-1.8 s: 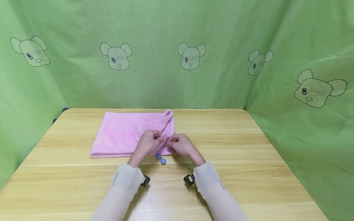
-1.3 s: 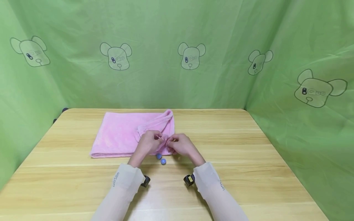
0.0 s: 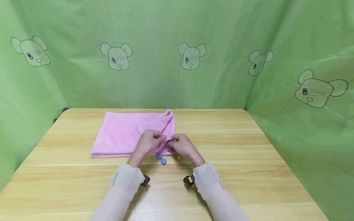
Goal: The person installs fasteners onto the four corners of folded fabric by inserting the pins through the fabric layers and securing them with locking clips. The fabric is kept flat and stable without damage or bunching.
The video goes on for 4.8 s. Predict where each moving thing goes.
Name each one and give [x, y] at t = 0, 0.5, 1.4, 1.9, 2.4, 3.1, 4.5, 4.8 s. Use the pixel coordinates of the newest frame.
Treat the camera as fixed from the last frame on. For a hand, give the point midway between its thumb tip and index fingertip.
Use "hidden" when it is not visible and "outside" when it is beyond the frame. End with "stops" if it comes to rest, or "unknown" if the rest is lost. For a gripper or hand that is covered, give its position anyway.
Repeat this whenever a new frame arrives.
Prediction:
left hand: [174, 138] [174, 141] [174, 142] [174, 142] [174, 141] [174, 142] [173, 157] [171, 156]

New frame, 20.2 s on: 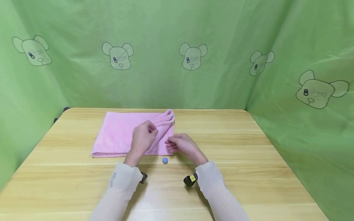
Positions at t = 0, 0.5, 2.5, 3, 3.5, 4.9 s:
left hand: [166, 130] [177, 149] unknown
right hand: [176, 141] [177, 140] [178, 143] [193, 138] [194, 144] [200, 148]

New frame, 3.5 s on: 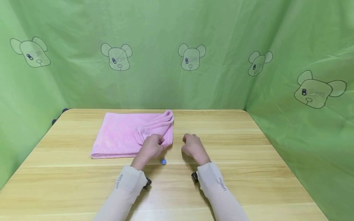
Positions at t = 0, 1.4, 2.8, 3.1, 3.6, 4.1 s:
right hand: [193, 144] [199, 149] [176, 149] stops

